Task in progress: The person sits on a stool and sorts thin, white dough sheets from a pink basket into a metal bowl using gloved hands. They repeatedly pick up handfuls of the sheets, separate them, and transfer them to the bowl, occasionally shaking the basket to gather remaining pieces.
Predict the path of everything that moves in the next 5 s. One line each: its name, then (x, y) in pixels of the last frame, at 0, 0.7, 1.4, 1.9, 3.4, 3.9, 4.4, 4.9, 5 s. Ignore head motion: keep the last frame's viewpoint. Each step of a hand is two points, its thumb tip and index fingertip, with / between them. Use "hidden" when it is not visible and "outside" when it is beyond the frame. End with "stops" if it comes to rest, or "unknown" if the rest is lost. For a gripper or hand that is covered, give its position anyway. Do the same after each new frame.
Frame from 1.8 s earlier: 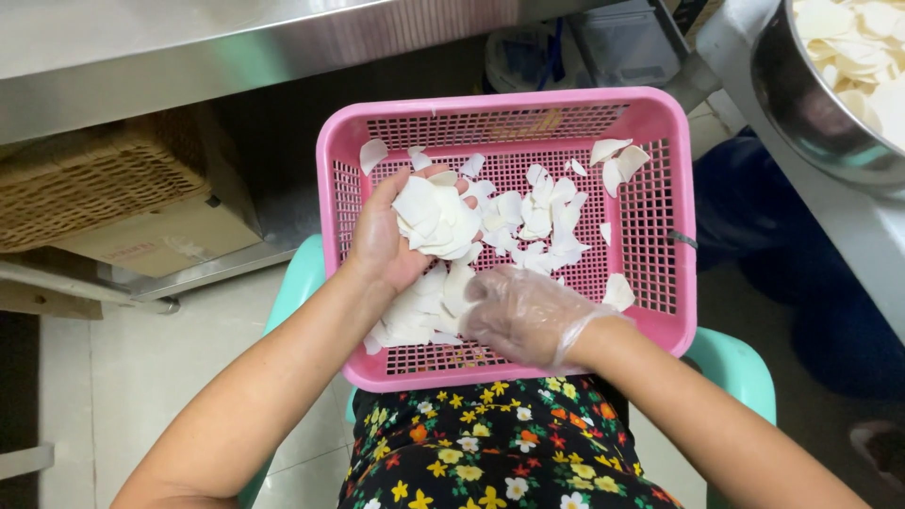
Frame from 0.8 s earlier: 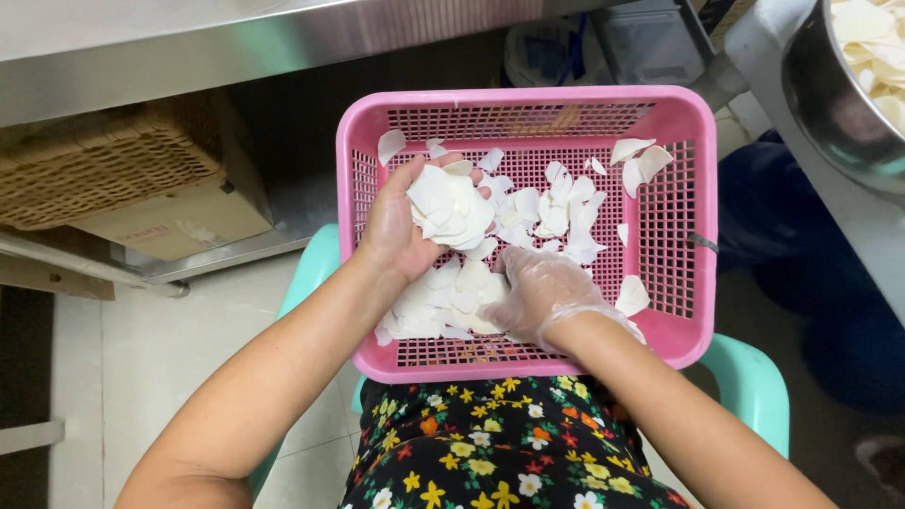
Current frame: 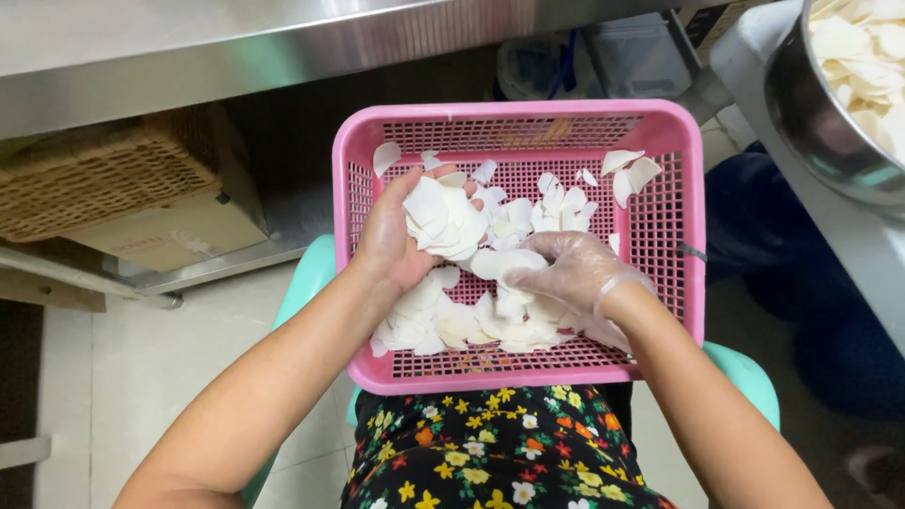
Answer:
handful of white dough sheets: (447, 218) (448, 226) (491, 231) (512, 248) outside hidden hidden hidden hidden
few white dough sheets: (509, 269) (534, 247) hidden hidden hidden hidden hidden hidden hidden
left hand: (414, 172)/(451, 168) (422, 176)/(452, 171) (495, 203)/(512, 176) (466, 176)/(491, 159) (462, 199)/(459, 186) (477, 154)/(481, 150) outside outside outside
right hand: (516, 277)/(520, 260) (543, 229)/(536, 235) (530, 196)/(488, 206) (552, 206)/(505, 204) outside outside unknown

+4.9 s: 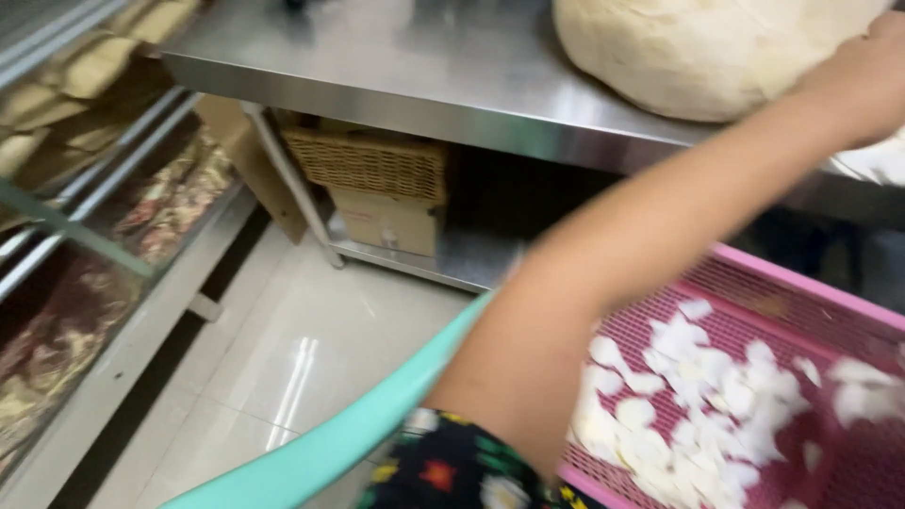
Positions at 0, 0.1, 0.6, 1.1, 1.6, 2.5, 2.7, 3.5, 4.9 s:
pink plastic basket: (735, 396) (735, 396) (740, 374) (782, 389) (728, 373) stops
stack of white dough sheets: hidden hidden hidden hidden hidden (655, 260) (661, 251) (640, 257) (635, 292)
left hand: outside (844, 127)/(882, 102) (592, 284)/(597, 242) (633, 227)/(645, 206) (583, 266)/(607, 222) (649, 257)/(658, 250) (657, 253)/(660, 250) (656, 263)/(660, 244) (645, 258)/(665, 266)
right hand: (856, 367)/(886, 314) (879, 402)/outside (857, 492)/(889, 448) outside/(888, 454) (857, 503)/(900, 465) (700, 334)/(708, 303) (671, 325)/(679, 299) (607, 369)/(598, 326) (733, 412)/(749, 376)

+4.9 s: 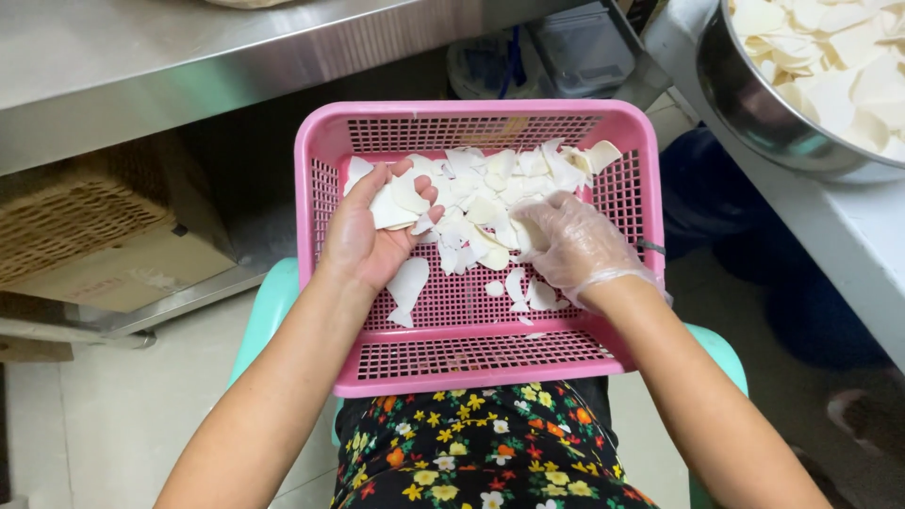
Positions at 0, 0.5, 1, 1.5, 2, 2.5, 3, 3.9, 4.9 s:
stack of white dough sheets: (400, 202) (403, 202) (437, 220) (430, 228) (424, 225) (453, 241) (434, 228) (424, 218) (423, 220)
left hand: (386, 165)/(410, 161) (391, 169)/(414, 164) (424, 191)/(444, 185) (423, 189)/(433, 188) (422, 187)/(434, 184) (420, 192)/(459, 199) (417, 187)/(443, 189) (403, 185)/(427, 180) (402, 188)/(423, 180)
right hand: (527, 257)/(523, 218) (534, 250)/(537, 230) (527, 209)/(535, 201) (508, 248)/(510, 237) (526, 226)/(517, 211) (519, 202)/(507, 185) (525, 226)/(521, 219) (498, 267)/(510, 249) (493, 221)/(498, 212)

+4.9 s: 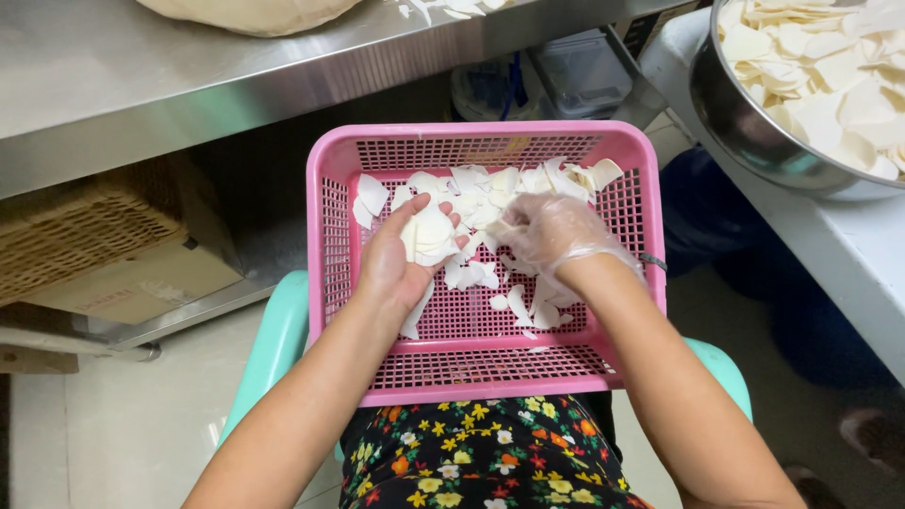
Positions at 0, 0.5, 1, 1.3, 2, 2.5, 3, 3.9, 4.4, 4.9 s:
stack of white dough sheets: (430, 235) (432, 237) (424, 233) (422, 231) (423, 233) (428, 237) (429, 237) (447, 250) (433, 239) (426, 234)
left hand: (410, 204)/(430, 196) (410, 200)/(438, 196) (403, 197)/(430, 193) (400, 195)/(427, 191) (403, 195)/(430, 193) (409, 197)/(437, 197) (407, 195)/(437, 197) (436, 210)/(463, 210) (421, 198)/(446, 197) (412, 193)/(440, 192)
right hand: (497, 236)/(502, 227) (513, 240)/(497, 201) (536, 225)/(528, 184) (528, 249)/(527, 211) (547, 203)/(548, 188) (556, 202)/(550, 188) (559, 263)/(557, 235) (557, 220)/(563, 198) (550, 266)/(533, 224) (580, 243)/(567, 213)

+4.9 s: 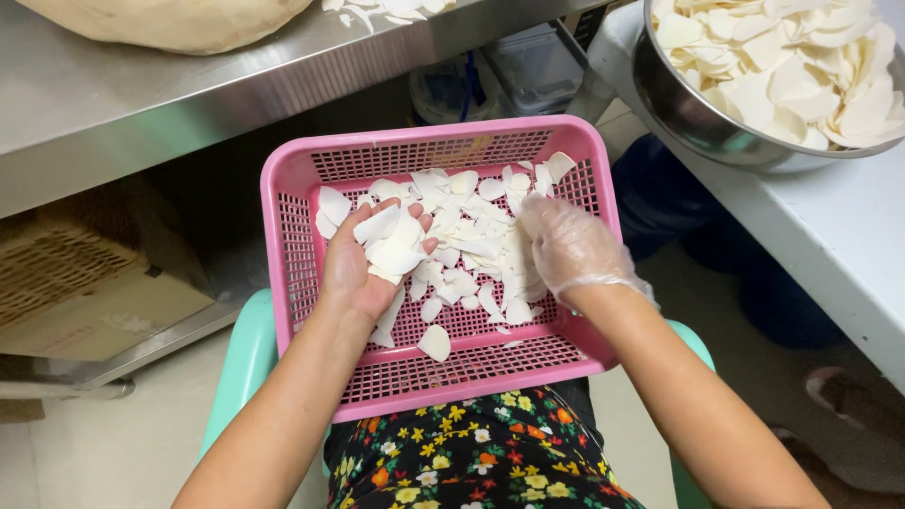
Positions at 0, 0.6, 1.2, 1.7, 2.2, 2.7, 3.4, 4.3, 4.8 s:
stack of white dough sheets: (392, 242) (413, 254) (428, 263) (425, 256) (421, 251) (406, 236) (500, 246) hidden hidden
left hand: (373, 202)/(402, 198) (392, 204)/(420, 206) (438, 228)/(436, 222) (430, 229)/(427, 222) (422, 233)/(420, 210) (398, 222)/(392, 200) (458, 254)/(461, 205) (342, 202)/(355, 180) (432, 268)/(447, 242)
right hand: (543, 238)/(528, 209) (462, 216)/(457, 179) (463, 223)/(446, 201) (476, 227)/(451, 201) (473, 217)/(472, 207) (483, 219)/(477, 194) (529, 196)/(497, 192) unknown

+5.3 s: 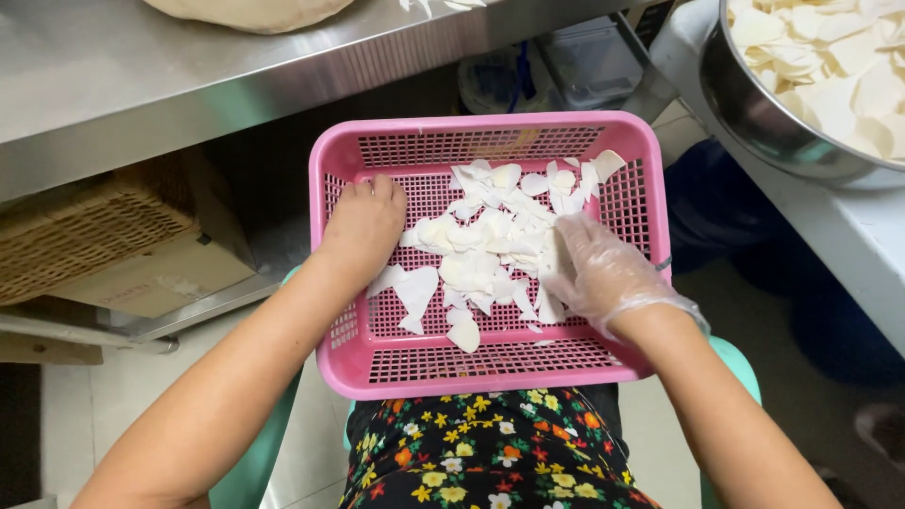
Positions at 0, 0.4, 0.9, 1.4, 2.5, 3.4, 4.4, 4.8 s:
small bunch of white dough pieces: hidden hidden (423, 205) hidden (445, 190) (411, 199) (445, 220) (437, 198)
left hand: (388, 206)/(390, 192) (387, 222)/(390, 219) (422, 216)/(425, 201) (453, 211)/(467, 200) (448, 215)/(449, 192) (430, 214)/(429, 192) (458, 222)/(462, 203) (431, 198)/(435, 183)
right hand: (549, 278)/(559, 220) (476, 286)/(468, 259) (428, 307)/(422, 265) (434, 309)/(421, 275) (430, 316)/(415, 297) (500, 251)/(486, 234) (464, 224)/(466, 199) (504, 230)/(494, 222)

